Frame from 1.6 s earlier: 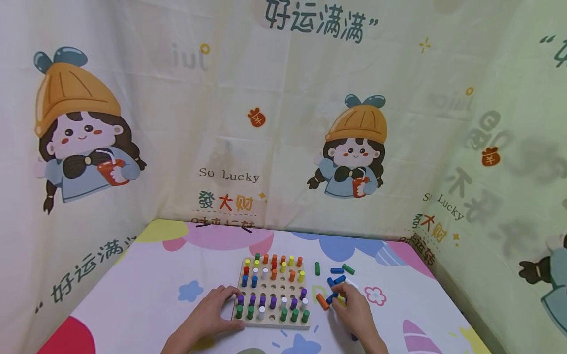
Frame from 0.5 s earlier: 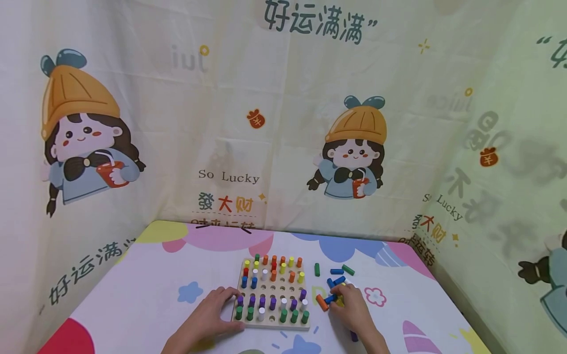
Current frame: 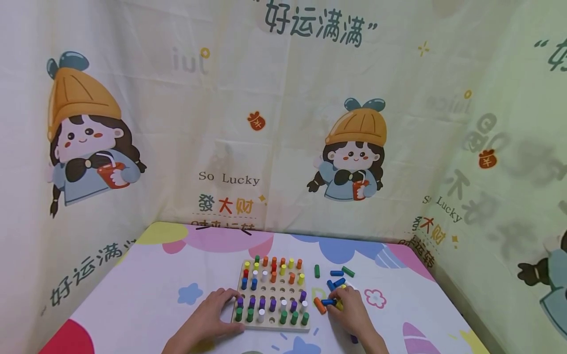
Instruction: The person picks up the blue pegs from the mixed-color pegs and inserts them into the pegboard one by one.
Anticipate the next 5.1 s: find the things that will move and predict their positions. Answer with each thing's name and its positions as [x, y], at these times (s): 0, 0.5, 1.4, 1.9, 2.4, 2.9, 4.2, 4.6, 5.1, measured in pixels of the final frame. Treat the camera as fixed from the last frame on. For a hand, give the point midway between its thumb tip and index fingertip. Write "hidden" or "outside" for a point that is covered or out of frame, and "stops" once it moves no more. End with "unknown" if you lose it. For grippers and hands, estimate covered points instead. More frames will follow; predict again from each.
blue peg: [329, 302] [329, 298] [322, 287] [315, 285] [309, 284] [304, 284] [286, 285] [283, 286] [278, 287]
right hand: [328, 308] [329, 305] [323, 294] [315, 292] [307, 291] [302, 290] [283, 290] [280, 293] [275, 293]

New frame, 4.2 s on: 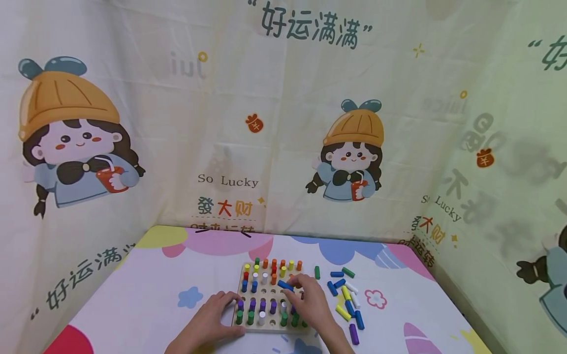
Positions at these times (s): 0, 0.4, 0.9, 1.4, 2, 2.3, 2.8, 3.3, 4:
blue peg: [286, 286] [282, 288] [278, 288] [275, 287] [269, 288] [267, 288] stops
right hand: [283, 291] [280, 294] [275, 295] [271, 294] [267, 292] [265, 290] [263, 286] [265, 286] [279, 284]

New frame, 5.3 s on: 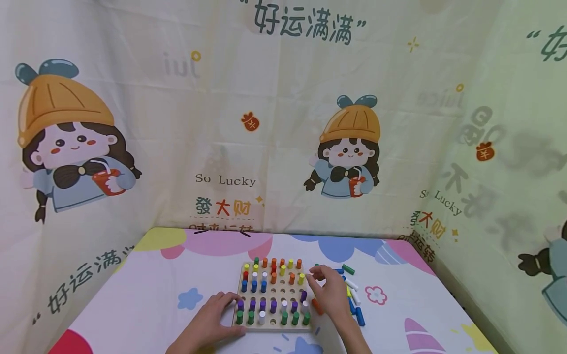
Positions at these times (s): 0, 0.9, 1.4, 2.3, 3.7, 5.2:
right hand: [308, 278] [331, 276] [334, 279] [335, 288] [336, 293] [331, 283]

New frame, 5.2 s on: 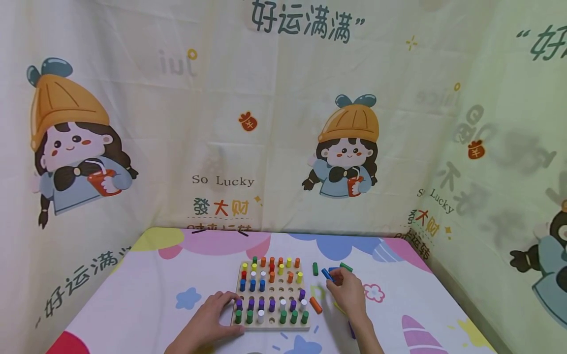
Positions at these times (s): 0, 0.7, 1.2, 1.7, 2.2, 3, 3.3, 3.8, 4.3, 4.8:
blue peg: [327, 275] [319, 273] [313, 275] [304, 277] [293, 281] [279, 283] [277, 285] [276, 285] [275, 286] [272, 285]
right hand: [330, 283] [321, 281] [313, 281] [304, 284] [293, 287] [279, 289] [275, 291] [275, 290] [273, 287] [272, 285]

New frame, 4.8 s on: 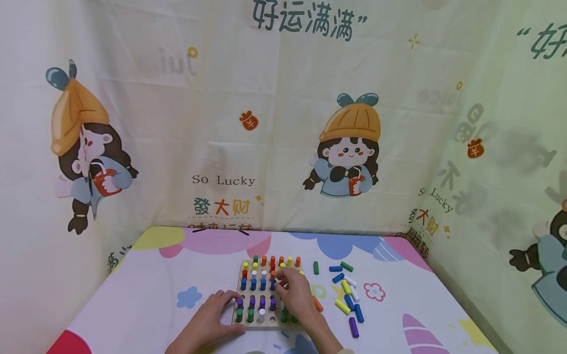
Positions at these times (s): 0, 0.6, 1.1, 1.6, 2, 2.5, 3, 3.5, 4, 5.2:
right hand: [273, 284] [275, 289] [280, 298] [286, 301] [294, 302] [303, 303] [310, 303] [317, 303] [329, 304] [347, 310]

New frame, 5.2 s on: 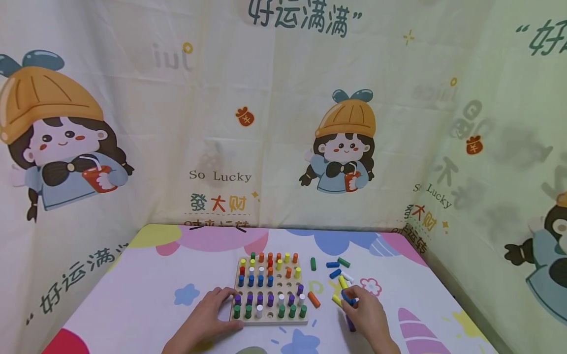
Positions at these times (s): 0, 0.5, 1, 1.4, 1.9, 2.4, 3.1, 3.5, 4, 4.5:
blue peg: [347, 298] [347, 298] [346, 296] [346, 297] [345, 297] [343, 293] [336, 289] [328, 286] [319, 284] [315, 282]
right hand: [343, 303] [346, 306] [348, 304] [346, 305] [347, 305] [347, 302] [339, 296] [330, 293] [321, 290] [315, 289]

